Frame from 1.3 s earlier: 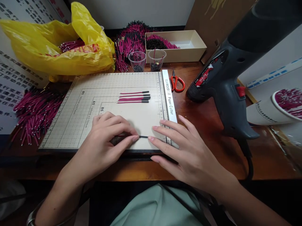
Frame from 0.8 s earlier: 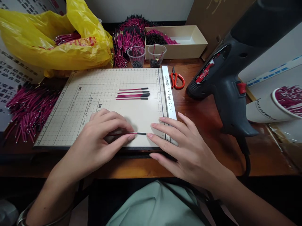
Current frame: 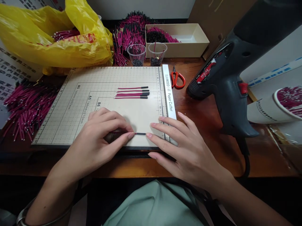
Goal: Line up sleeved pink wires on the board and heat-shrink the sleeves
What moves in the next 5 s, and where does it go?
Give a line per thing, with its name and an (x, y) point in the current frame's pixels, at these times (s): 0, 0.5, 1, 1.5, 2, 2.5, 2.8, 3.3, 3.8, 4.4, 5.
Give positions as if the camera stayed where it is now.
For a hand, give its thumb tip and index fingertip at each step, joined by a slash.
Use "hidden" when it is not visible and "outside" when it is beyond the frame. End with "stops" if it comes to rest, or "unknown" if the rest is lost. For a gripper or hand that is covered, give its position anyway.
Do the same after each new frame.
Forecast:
pink wire with black sleeve: (131, 98) (131, 98) (131, 98) (131, 98) (133, 98) (129, 121) (130, 123) (130, 125) stops
left hand: (133, 131)/(132, 135) (133, 132)/(132, 136) (133, 131)/(132, 136) (132, 97)/(131, 102) (138, 94)/(136, 103) (133, 121)/(132, 126) (134, 122)/(132, 127) (134, 125)/(131, 129) (135, 125)/(134, 130) (135, 125)/(133, 130) (135, 117)/(130, 122)
right hand: (152, 149)/(148, 138) (152, 149)/(147, 138) (160, 138)/(153, 124) (162, 114)/(163, 113) (164, 121)/(164, 118) (164, 134)/(160, 135) (168, 135)/(159, 138) (169, 136)/(157, 138) (168, 137)/(159, 140) (166, 138)/(158, 140) (167, 134)/(164, 139)

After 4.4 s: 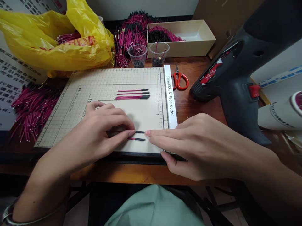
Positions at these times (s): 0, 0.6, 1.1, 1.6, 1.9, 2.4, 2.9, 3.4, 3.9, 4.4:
pink wire with black sleeve: (132, 99) (132, 99) (133, 99) (133, 118) (127, 122) (128, 124) stops
left hand: (133, 130)/(132, 134) (133, 122)/(128, 126) (139, 97)/(136, 103) (137, 117)/(134, 123) (131, 123)/(129, 126) (134, 123)/(130, 127) (136, 124)/(131, 128) (136, 123)/(131, 127) (136, 125)/(132, 128) (134, 91)/(126, 97)
right hand: (165, 145)/(157, 146) (166, 140)/(163, 145) (165, 132)/(171, 140) (163, 134)/(162, 136) (160, 139)/(156, 136) (159, 141)/(155, 138) (159, 141)/(155, 138) (159, 142)/(157, 139) (160, 140)/(159, 139) (162, 133)/(160, 131)

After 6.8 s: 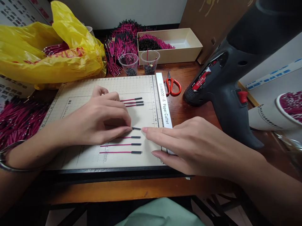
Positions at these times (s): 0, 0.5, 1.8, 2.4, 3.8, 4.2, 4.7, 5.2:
pink wire with black sleeve: (128, 106) (128, 106) (128, 106) (128, 106) (125, 122) stops
left hand: (131, 129)/(127, 130) (132, 129)/(128, 132) (133, 132)/(128, 134) (132, 116)/(128, 119) (132, 122)/(129, 124) stops
right hand: (154, 149)/(146, 136) (153, 149)/(147, 138) (149, 162)/(150, 142) (151, 151)/(152, 135) (147, 149)/(148, 128) stops

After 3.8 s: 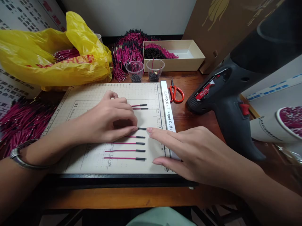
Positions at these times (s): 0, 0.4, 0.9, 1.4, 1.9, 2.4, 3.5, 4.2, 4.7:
right hand: (152, 156)/(152, 135) (152, 158)/(152, 135) (152, 157)/(151, 135) (152, 157)/(152, 137) (152, 161)/(152, 138) (151, 160)/(153, 141) stops

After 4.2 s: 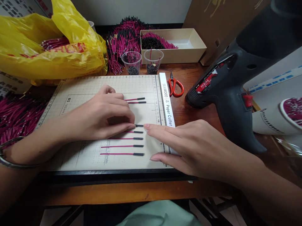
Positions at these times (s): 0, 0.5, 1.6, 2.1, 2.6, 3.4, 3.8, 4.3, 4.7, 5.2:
pink wire with black sleeve: (130, 103) (130, 103) (128, 112) (128, 116) (129, 117) (127, 118) stops
left hand: (134, 125)/(131, 128) (133, 125)/(130, 127) (135, 111)/(131, 115) (134, 116)/(131, 119) (135, 117)/(131, 119) (135, 117)/(131, 120) (135, 120)/(131, 121) stops
right hand: (152, 154)/(152, 135) (151, 154)/(151, 136) (152, 145)/(153, 127) (153, 140)/(153, 129) (152, 143)/(151, 128) (151, 148)/(151, 127) (151, 146)/(151, 125) (150, 149)/(151, 128) (151, 148)/(151, 126) (151, 150)/(150, 125)

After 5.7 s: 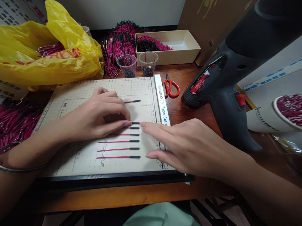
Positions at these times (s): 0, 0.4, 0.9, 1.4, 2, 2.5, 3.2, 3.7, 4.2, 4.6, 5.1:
pink wire with black sleeve: (126, 102) (126, 102) (126, 102) (124, 107) (123, 115) (123, 116) stops
left hand: (130, 123)/(127, 126) (130, 123)/(127, 126) (131, 118)/(127, 119) (130, 105)/(128, 109) (130, 114)/(128, 118) (130, 115)/(128, 118) (130, 116)/(127, 119) (130, 117)/(127, 120) (129, 126)/(126, 128) (131, 128)/(127, 131) (131, 133)/(129, 135)
right hand: (144, 155)/(145, 130) (145, 153)/(145, 128) (146, 151)/(147, 128) (147, 144)/(147, 124) (144, 145)/(143, 120) (143, 148)/(143, 121) (144, 149)/(146, 121) (146, 149)/(147, 125) (146, 159)/(147, 136) (145, 170)/(149, 144) (145, 172)/(151, 147)

